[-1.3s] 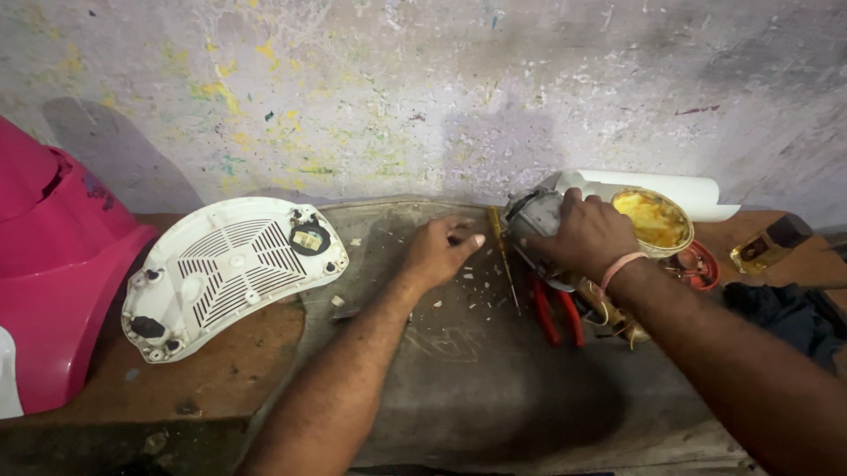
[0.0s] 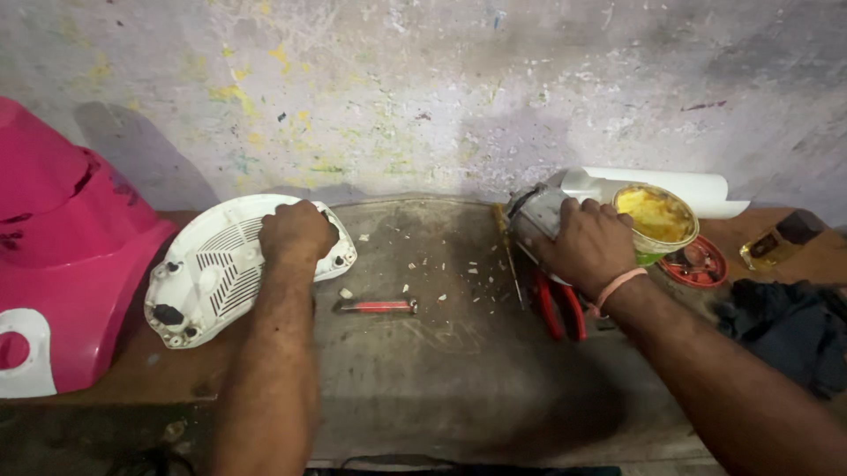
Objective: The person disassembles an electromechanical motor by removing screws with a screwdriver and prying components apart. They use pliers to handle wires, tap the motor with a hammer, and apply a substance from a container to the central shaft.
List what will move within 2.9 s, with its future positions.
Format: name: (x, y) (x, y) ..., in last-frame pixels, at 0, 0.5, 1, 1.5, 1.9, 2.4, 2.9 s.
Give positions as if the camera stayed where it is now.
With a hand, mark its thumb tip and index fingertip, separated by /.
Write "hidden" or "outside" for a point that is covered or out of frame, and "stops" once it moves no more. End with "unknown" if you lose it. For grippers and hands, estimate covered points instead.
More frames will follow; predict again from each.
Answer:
yellow-handled screwdriver: (507, 245) (507, 245) (507, 245) (507, 245) (502, 245) (505, 206) (537, 214)
small round cream plastic piece: hidden hidden (351, 217) (384, 218) (410, 219) (443, 219) (451, 213)
left hand: (321, 226)/(311, 220) (332, 213)/(324, 206) (329, 210)/(332, 200) (351, 228)/(350, 216) (355, 224)/(361, 219) (426, 218)/(437, 212) (436, 209)/(444, 205)
right hand: (527, 237)/(572, 212) (528, 232)/(557, 209) (512, 276)/(518, 270) (515, 288)/(518, 288) (513, 283)/(513, 273) (492, 277)/(492, 245) (469, 217)/(473, 211)

